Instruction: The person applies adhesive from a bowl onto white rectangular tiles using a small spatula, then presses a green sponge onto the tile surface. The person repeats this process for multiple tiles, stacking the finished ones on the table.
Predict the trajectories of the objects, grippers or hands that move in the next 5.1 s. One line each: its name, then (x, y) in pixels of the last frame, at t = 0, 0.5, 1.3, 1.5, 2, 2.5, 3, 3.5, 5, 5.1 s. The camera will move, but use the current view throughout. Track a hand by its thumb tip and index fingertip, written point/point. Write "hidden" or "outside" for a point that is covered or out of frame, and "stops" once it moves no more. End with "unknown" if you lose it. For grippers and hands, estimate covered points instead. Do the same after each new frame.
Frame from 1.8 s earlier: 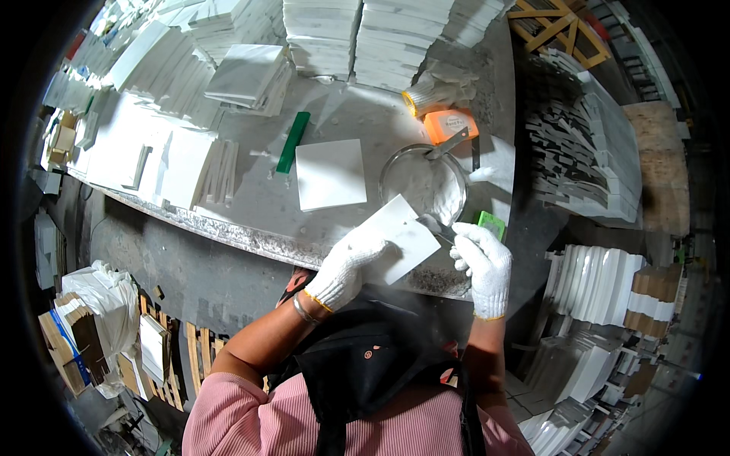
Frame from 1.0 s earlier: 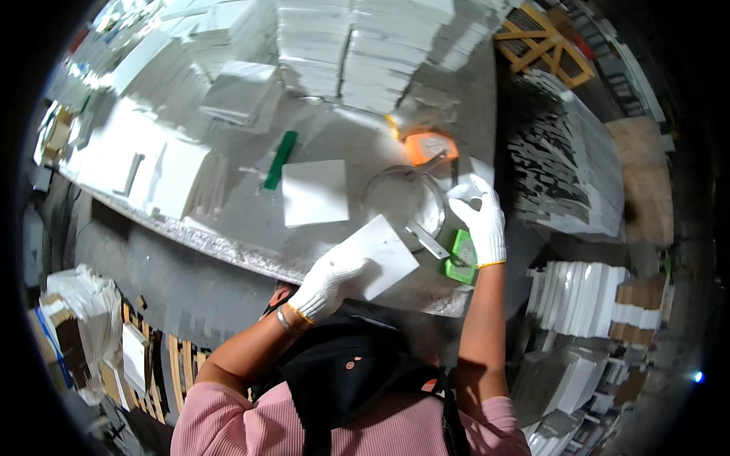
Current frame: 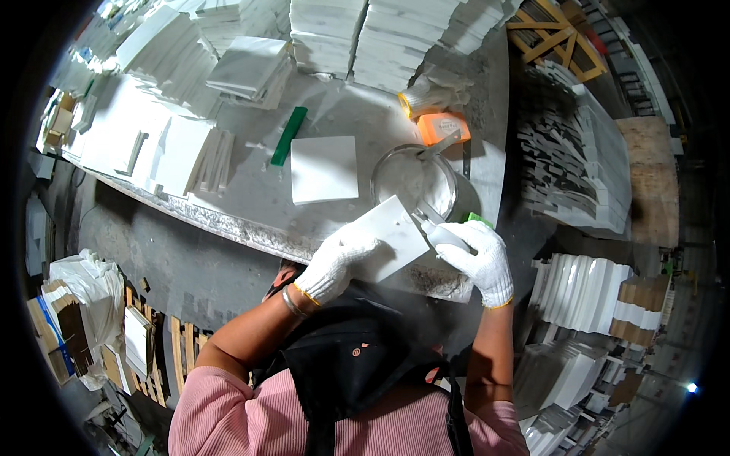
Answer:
white square tile: (386, 238) (386, 239) (386, 239) (384, 239) (381, 239) (384, 238) (382, 236) (382, 236) (439, 281) (447, 280)
small flat metal spatula blade: (431, 213) (431, 213) (431, 213) (431, 213) (431, 213) (431, 213) (432, 214) (434, 217) (506, 273) (506, 277)
small white glue bottle: (445, 237) (443, 237) (442, 236) (449, 235) (493, 177) (481, 183) stops
left hand: (372, 244)/(378, 225) (374, 245)/(380, 226) (374, 244)/(380, 225) (373, 245)/(378, 226) (369, 245)/(375, 226) (370, 244)/(376, 227) (369, 242)/(373, 226) (370, 243)/(373, 225) (433, 270)/(435, 264) (444, 269)/(444, 265)
right hand: (443, 251)/(448, 230) (441, 249)/(446, 230) (441, 248)/(446, 228) (449, 244)/(453, 225) (483, 187)/(490, 178) (486, 201)/(499, 183) (440, 228)/(442, 209) (452, 227)/(445, 215) (501, 282)/(497, 278) (501, 287)/(497, 282)

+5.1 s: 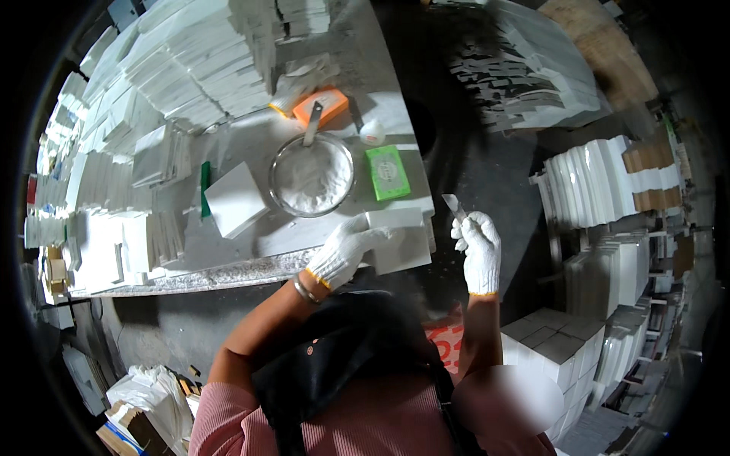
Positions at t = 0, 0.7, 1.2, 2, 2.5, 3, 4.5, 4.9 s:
white square tile: (398, 239) (398, 212) (400, 210) (406, 206) stops
small flat metal spatula blade: (455, 207) (439, 207) (432, 197) (421, 180) (427, 182) (420, 181) (379, 119) (373, 122)
small white glue bottle: (372, 133) (372, 133) (372, 133) (372, 133) (372, 133) (372, 133) (372, 133) (363, 103)
left hand: (385, 231)/(390, 227) (397, 227)/(367, 183) (391, 238)/(394, 196) (397, 236)/(396, 218) (397, 235)/(396, 220) (396, 235)/(396, 220) (375, 231)/(379, 243) (376, 246)/(374, 257)
right hand: (468, 220)/(462, 217) (452, 220)/(449, 218) (451, 208)/(450, 196) (441, 188)/(436, 180) (448, 192)/(442, 183) (441, 190)/(436, 183) (395, 128)/(399, 106) (359, 117)/(372, 104)

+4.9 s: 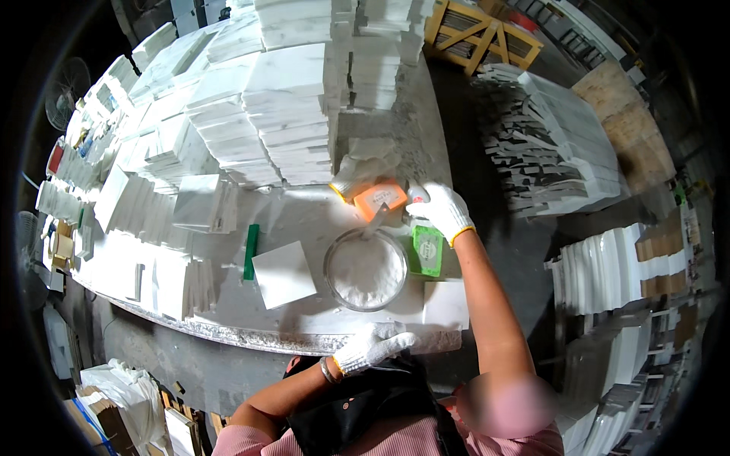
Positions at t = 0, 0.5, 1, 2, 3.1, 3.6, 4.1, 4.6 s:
white square tile: (446, 304) (446, 304) (446, 304) (440, 298) (459, 330) (447, 317) (442, 323) (438, 321)
small flat metal spatula blade: (426, 222) (417, 219) (445, 325) (489, 331) hidden (500, 302) (473, 301) hidden
small white glue bottle: (417, 197) (432, 206) stops
left hand: (411, 339)/(405, 345) (409, 337)/(405, 345) (429, 332)/(428, 332) (437, 325)/(447, 275) (449, 353)/(465, 325) (438, 327)/(443, 308) stops
right hand: (410, 209)/(423, 195) (425, 218)/(433, 202) (458, 320)/(460, 302) (488, 342)/(478, 342) (482, 331)/(478, 324) (494, 315)/(490, 303) (472, 320)/(477, 301) (456, 325)/(461, 305)

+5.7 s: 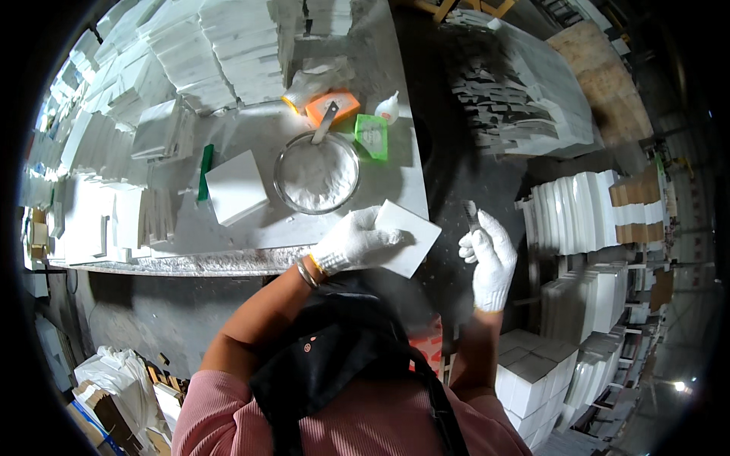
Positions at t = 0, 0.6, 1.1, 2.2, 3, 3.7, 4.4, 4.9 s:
white square tile: (401, 238) (383, 249) (327, 254) (370, 262) (339, 239) (358, 252) (361, 253) (333, 230)
small flat metal spatula blade: (472, 215) (411, 257) (358, 181) (352, 186) stops
green sponge block: (371, 137) (371, 137) (371, 137) (371, 137) (391, 160) (400, 214) (403, 211) (363, 266)
left hand: (401, 236)/(405, 225) (380, 247)/(390, 232) (314, 254)/(322, 235) (356, 257)/(361, 236) (330, 242)/(339, 228) (344, 248)/(352, 230) (347, 251)/(353, 229) (328, 233)/(337, 214)
right hand: (475, 234)/(475, 215) (436, 258)/(426, 247) (377, 192)/(371, 171) (399, 266)/(393, 223) (390, 181)/(394, 164) (391, 241)/(407, 205) (389, 245)/(400, 209) (371, 272)/(376, 239)

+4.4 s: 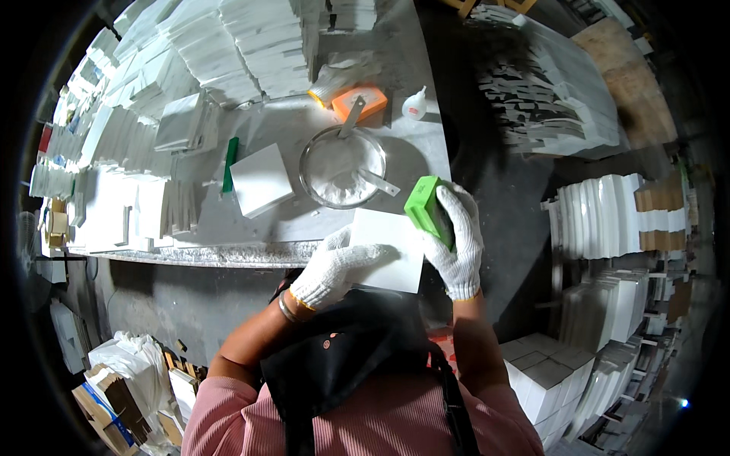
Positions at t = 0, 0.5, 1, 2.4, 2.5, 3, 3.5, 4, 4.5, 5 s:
white square tile: (387, 251) (359, 226) (378, 246) (389, 243) (387, 245) (412, 236) (409, 235) (407, 236) (407, 236) (396, 241)
green sponge block: (430, 211) (387, 265) (419, 207) (413, 153) stops
left hand: (372, 248)/(379, 226) (354, 229)/(363, 210) (364, 240)/(374, 221) (366, 244)/(376, 222) (360, 237)/(369, 221) (334, 206)/(351, 202) (368, 234)/(384, 231) (361, 234)/(384, 235) (366, 234)/(379, 234) (371, 254)/(378, 225)
right hand: (415, 244)/(427, 208) (395, 270)/(402, 238) (406, 236)/(424, 195) (419, 255)/(415, 248) (415, 252)/(412, 252) (444, 251)/(436, 232) (443, 247)/(435, 226) (442, 245)/(437, 233) (440, 240)/(433, 230) (412, 269)/(406, 254)

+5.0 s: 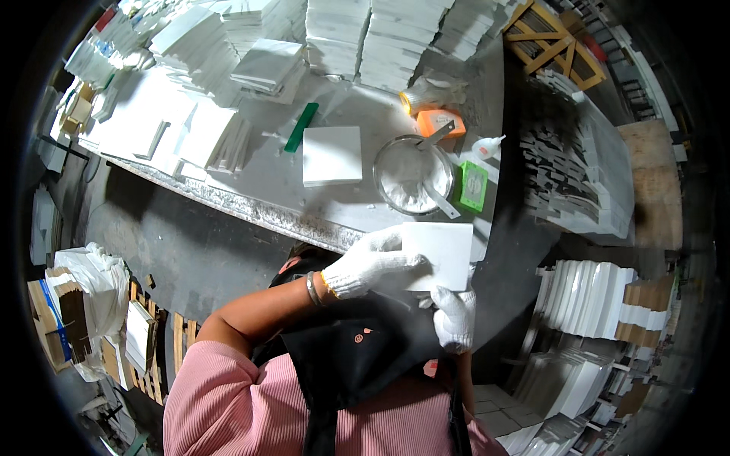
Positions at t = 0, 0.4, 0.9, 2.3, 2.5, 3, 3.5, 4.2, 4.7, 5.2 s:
white square tile: (436, 256) (411, 284) (411, 281) (371, 238) (371, 239) (374, 231) (362, 233) (237, 214) (226, 220) (231, 218)
left hand: (417, 260)/(426, 237) (410, 272)/(421, 259) (411, 269)/(422, 257) (358, 245)/(365, 226) (359, 243)/(367, 227) (359, 232)/(368, 223) (349, 230)/(358, 221) (219, 216)/(229, 195) (210, 224)/(220, 200) (214, 225)/(225, 203)
right hand: (440, 285)/(436, 271) (442, 283)/(439, 271) (436, 282)/(438, 271) (407, 243)/(413, 235) (421, 237)/(426, 226) (440, 211)/(449, 197) (455, 207)/(464, 193) (411, 232)/(410, 220) (406, 234)/(404, 221) (407, 235)/(405, 223)

